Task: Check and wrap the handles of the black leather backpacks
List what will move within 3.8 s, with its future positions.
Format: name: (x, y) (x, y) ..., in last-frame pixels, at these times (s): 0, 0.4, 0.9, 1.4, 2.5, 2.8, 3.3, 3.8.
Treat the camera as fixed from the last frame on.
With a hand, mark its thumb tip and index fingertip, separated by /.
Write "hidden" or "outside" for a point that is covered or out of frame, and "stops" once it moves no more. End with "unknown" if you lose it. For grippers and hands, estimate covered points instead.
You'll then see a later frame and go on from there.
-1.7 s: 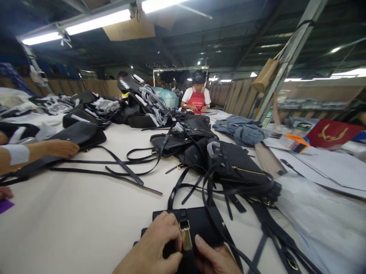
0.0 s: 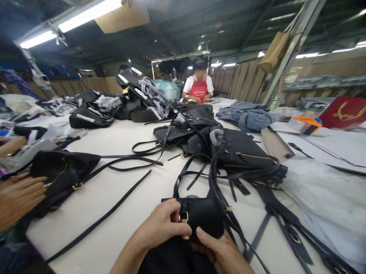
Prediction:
left hand: (188, 232)/(177, 223) (195, 231)/(178, 222) (188, 236)/(176, 222) (185, 233)/(177, 225) (177, 226)/(177, 227) (185, 230)/(180, 237) (179, 228)/(182, 236) (169, 220)/(174, 229)

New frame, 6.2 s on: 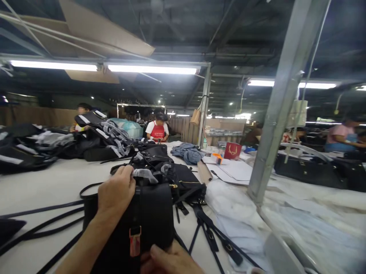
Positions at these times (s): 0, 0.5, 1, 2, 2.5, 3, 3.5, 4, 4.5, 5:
black leather backpack with gold buckle: (133, 232) (133, 213) (123, 212) (124, 216) (128, 209) (127, 203) (116, 233) (118, 233) (122, 225) (123, 223)
left hand: (128, 176)/(131, 174) (128, 181)/(137, 175) (126, 185)/(132, 180) (126, 186)/(128, 192) (130, 205)/(131, 203) (134, 209)/(132, 208) (129, 208)/(127, 208) (130, 211)/(126, 209) (135, 209)/(129, 208) (129, 211)/(132, 199)

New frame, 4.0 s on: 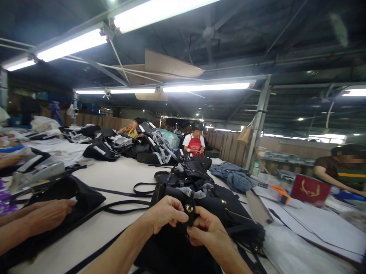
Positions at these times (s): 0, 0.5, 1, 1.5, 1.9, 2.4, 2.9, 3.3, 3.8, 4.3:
black leather backpack with gold buckle: (177, 236) (180, 230) (180, 229) (180, 229) (180, 230) (180, 233) (183, 234) (182, 232) (181, 230) (185, 227)
left hand: (188, 220)/(183, 216) (190, 220)/(184, 216) (185, 219)/(188, 209) (153, 194)/(154, 205) (134, 201)/(151, 190) (182, 229)/(183, 235) (183, 220)/(182, 230) (185, 214)/(182, 224) (188, 216)/(183, 224) (179, 214)/(183, 225)
right hand: (184, 228)/(184, 213) (193, 222)/(192, 217) (187, 221)/(186, 218) (190, 221)/(188, 222) (189, 220)/(188, 220) (188, 223)/(188, 223) (185, 226)/(187, 225) (187, 220)/(185, 218) (189, 221)/(190, 220) (191, 223)/(193, 222)

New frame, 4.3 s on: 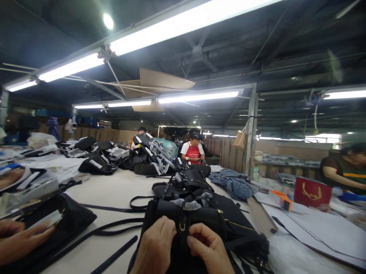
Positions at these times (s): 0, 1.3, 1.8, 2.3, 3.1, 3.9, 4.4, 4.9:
black leather backpack with gold buckle: (178, 244) (177, 248) (178, 241) (180, 261) (184, 244) (180, 240) (176, 248) (178, 244)
translucent white wrapping paper sheet: hidden hidden hidden hidden hidden outside (204, 243) (198, 250)
left hand: (172, 229)/(177, 241) (176, 205)/(180, 209) (188, 214)/(188, 225) (193, 217)/(189, 229) (196, 214)/(193, 219) (193, 216)/(188, 225) (186, 233)/(183, 243) (193, 232)/(188, 242)

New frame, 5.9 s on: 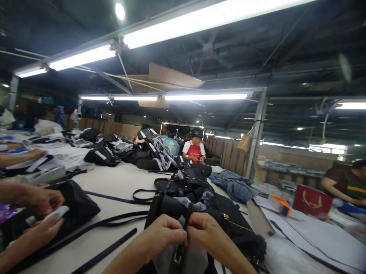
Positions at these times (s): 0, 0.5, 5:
translucent white wrapping paper sheet: (186, 253) (188, 249) (194, 250)
left hand: (184, 238)/(188, 248) (190, 236)/(185, 247) (195, 234)/(196, 236)
right hand: (190, 232)/(187, 238) (194, 238)/(194, 229) unknown

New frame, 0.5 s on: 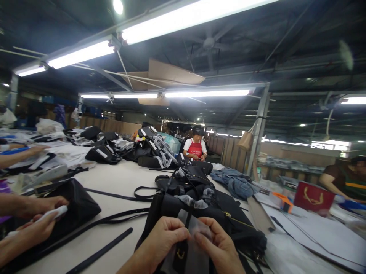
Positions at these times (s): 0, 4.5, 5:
left hand: (191, 233)/(186, 243) (196, 231)/(197, 233) (195, 232)/(198, 238)

